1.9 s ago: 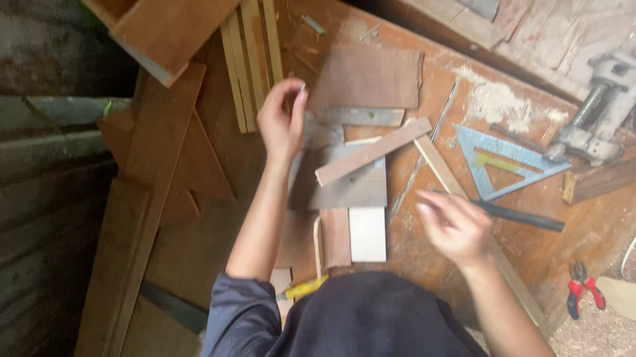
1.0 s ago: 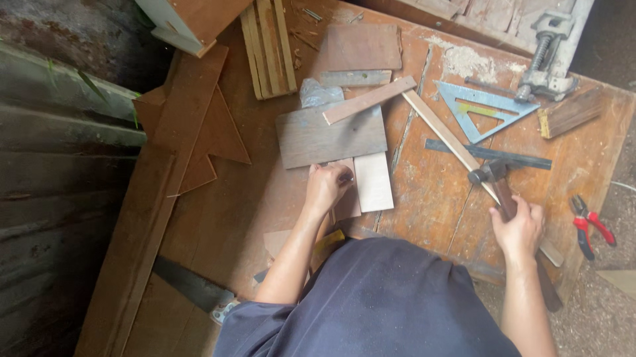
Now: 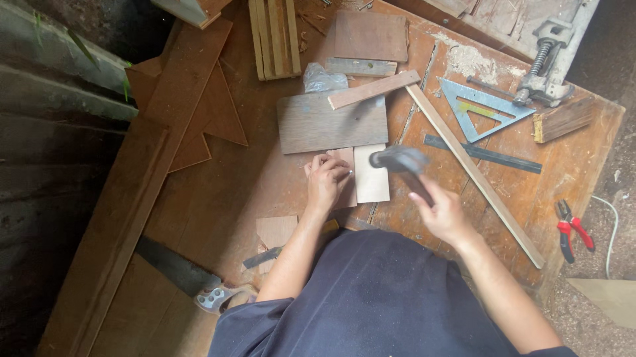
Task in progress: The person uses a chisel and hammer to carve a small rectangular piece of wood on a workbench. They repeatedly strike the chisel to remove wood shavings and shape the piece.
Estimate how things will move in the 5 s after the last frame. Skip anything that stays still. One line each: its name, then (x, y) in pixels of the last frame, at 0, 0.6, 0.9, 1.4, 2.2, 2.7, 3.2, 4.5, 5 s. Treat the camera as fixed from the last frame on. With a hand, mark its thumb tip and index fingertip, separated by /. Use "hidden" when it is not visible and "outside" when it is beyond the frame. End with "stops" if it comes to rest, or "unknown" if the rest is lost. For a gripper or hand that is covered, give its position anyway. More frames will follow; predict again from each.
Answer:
claw hammer with wooden handle: (414, 180) (392, 185) (391, 187) (398, 189) (412, 199) (396, 187) (400, 191) (404, 190) (404, 196)
L-shaped joined wood piece: (345, 181) (345, 181) (345, 181) (345, 181) (330, 181) (330, 181) (327, 180) (338, 178) (349, 157)
small metal nail: (351, 173) (348, 173) (349, 174) (349, 174) (349, 172) (349, 172) (349, 172) (358, 184) (356, 172)
left hand: (350, 176)/(348, 171) (349, 175)/(347, 170) (349, 175)/(347, 171) (351, 175)/(348, 168) (325, 174)/(322, 158) (333, 179)/(323, 161) (331, 182)/(317, 160) (334, 189)/(340, 168) (343, 158)/(352, 149)
right hand: (412, 196)/(414, 176) (391, 198)/(392, 179) (393, 201)/(394, 180) (397, 203)/(400, 181) (398, 209)/(396, 200) (396, 203)/(400, 181) (398, 204)/(403, 181) (401, 206)/(407, 189) (403, 211)/(409, 196)

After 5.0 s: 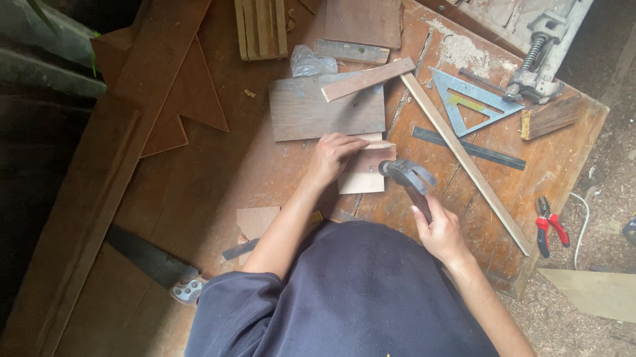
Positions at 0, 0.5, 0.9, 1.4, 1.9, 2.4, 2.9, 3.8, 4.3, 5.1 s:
claw hammer with wooden handle: (416, 193) (419, 193) (410, 201) (435, 200) (432, 182) (435, 185) (424, 189) (424, 196) (425, 199) (398, 219)
L-shaped joined wood piece: (370, 157) (370, 156) (373, 155) (370, 153) (373, 151) (372, 149) (376, 147) (381, 146) (380, 148) (328, 155)
left hand: (354, 151)/(365, 142) (352, 149)/(349, 131) (345, 146)/(352, 138) (348, 140)/(353, 134) (347, 142)/(353, 132) (350, 137)/(352, 128) (352, 135)/(354, 132) (353, 135)/(354, 134) (354, 148)/(347, 120) (296, 238)/(292, 229)
right hand: (415, 210)/(422, 193) (416, 207)/(422, 191) (411, 209)/(413, 196) (424, 206)/(434, 187) (426, 198)/(434, 184) (430, 201)/(437, 185) (419, 204)/(428, 185) (418, 208)/(427, 188) (420, 209)/(425, 196) (402, 218)/(405, 201)

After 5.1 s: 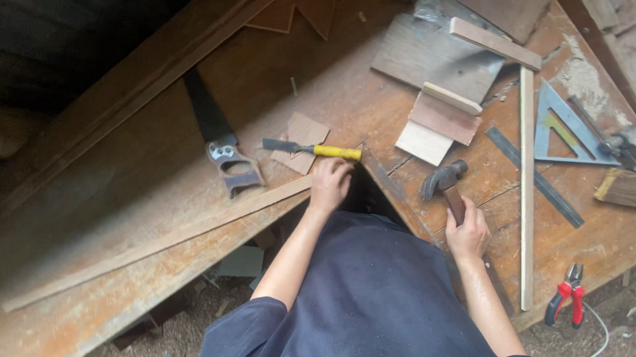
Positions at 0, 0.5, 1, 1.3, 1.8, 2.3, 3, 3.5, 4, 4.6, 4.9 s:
claw hammer with wooden handle: (454, 201) (442, 199) (450, 193) (450, 193) (450, 193) (450, 193) (425, 181) (394, 171) (350, 147) (354, 153) (353, 154)
yellow-handled chisel: (312, 150) (300, 146) (303, 153) (278, 159) (281, 153) (271, 143) (307, 154) (331, 157) (277, 162) (285, 163) (274, 160)
left hand: (348, 176)/(351, 165) (330, 157)/(337, 145) (321, 169)/(336, 157) (299, 167)/(300, 155) (295, 161)/(294, 144) (291, 152)/(280, 137) (334, 162)/(319, 148) (353, 167)/(340, 152) (308, 163)/(289, 151) (312, 164)/(300, 146) (303, 160)/(296, 154)
right hand: (450, 207)/(464, 193) (438, 206)/(452, 190) (338, 180)/(343, 154) (321, 185)/(318, 169) (317, 195)/(312, 183) (449, 211)/(478, 185) (425, 199)/(438, 183) (393, 190)/(399, 171) (363, 155)/(364, 136) (370, 165)/(365, 149) (371, 164)/(367, 142)

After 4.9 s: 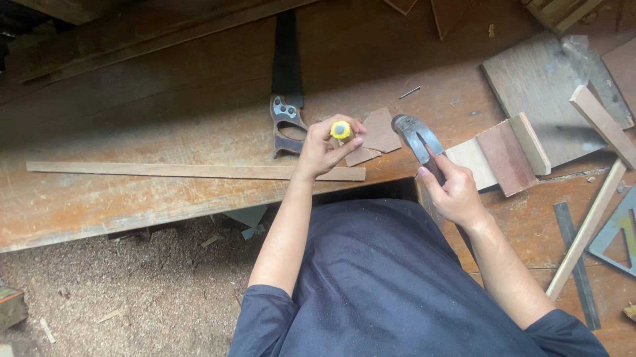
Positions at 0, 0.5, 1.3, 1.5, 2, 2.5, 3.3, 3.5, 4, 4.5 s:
claw hammer with wooden handle: (430, 162) (422, 151) (419, 157) (414, 158) (413, 160) (414, 164) (420, 144) (439, 145) (527, 159) (481, 175)
yellow-handled chisel: (341, 132) (361, 123) (366, 115) (367, 115) (373, 117) (371, 114) (382, 125) (383, 128) (375, 124) (375, 127)
left hand: (361, 141)/(356, 132) (383, 125)/(374, 127) (388, 122)/(379, 122) (389, 121)/(382, 119) (393, 124)/(387, 121) (392, 122)/(385, 118) (398, 132)/(396, 125) (399, 132)/(397, 124) (393, 130)/(386, 126) (391, 132)/(386, 127)
right hand: (423, 172)/(427, 149) (421, 169)/(425, 172) (419, 179)/(427, 155) (415, 180)/(423, 157) (412, 180)/(420, 159) (414, 185)/(423, 162) (423, 175)/(430, 153) (437, 172)/(452, 143) (473, 208)/(459, 191) (457, 209)/(487, 180)

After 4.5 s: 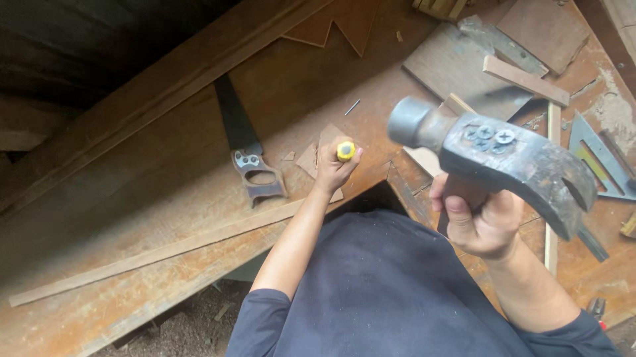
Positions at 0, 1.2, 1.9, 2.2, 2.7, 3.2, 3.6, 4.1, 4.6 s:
claw hammer with wooden handle: (479, 174) (403, 186) (496, 216) (435, 179) (522, 215) (431, 173) (428, 181) (446, 183) (442, 172)
yellow-handled chisel: (345, 152) (351, 158) (367, 162) (368, 159) (344, 149) (367, 158) (335, 147) (363, 151) (324, 138)
left hand: (360, 151)/(354, 148) (368, 161)/(366, 152) (377, 170)/(375, 158) (378, 170)/(377, 158) (361, 154)/(357, 153) (376, 167)/(376, 152) (355, 151)/(352, 150) (375, 160)/(372, 148) (350, 142)/(345, 141)
right hand: (453, 202)/(466, 169) (409, 203)/(407, 181) (432, 210)/(436, 185) (423, 194)/(425, 178) (489, 225)/(498, 188) (419, 182)/(418, 172) (415, 189)/(414, 178) (422, 188)/(420, 170) (430, 185)/(427, 170)

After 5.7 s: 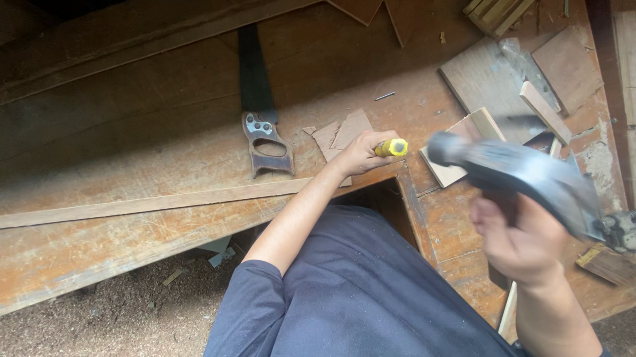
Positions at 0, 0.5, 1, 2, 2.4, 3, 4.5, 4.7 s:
claw hammer with wooden handle: (507, 188) (455, 186) (583, 236) (573, 236) (488, 189) (472, 196) (433, 151) (416, 164)
yellow-handled chisel: (388, 148) (382, 149) (387, 146) (385, 145) (378, 148) (373, 148) (379, 155) (400, 154)
left hand: (395, 162)/(399, 150) (393, 163)/(398, 152) (394, 160)/(399, 148) (396, 159)/(396, 139) (385, 160)/(386, 148) (377, 161)/(384, 148) (382, 167)/(388, 149) (402, 163)/(405, 144)
right hand: (483, 202)/(485, 178) (436, 195)/(442, 180) (582, 248)/(564, 214) (520, 226)/(513, 214) (468, 196)/(475, 172) (447, 200)/(445, 192) (424, 149)/(426, 143) (403, 155)/(401, 154)

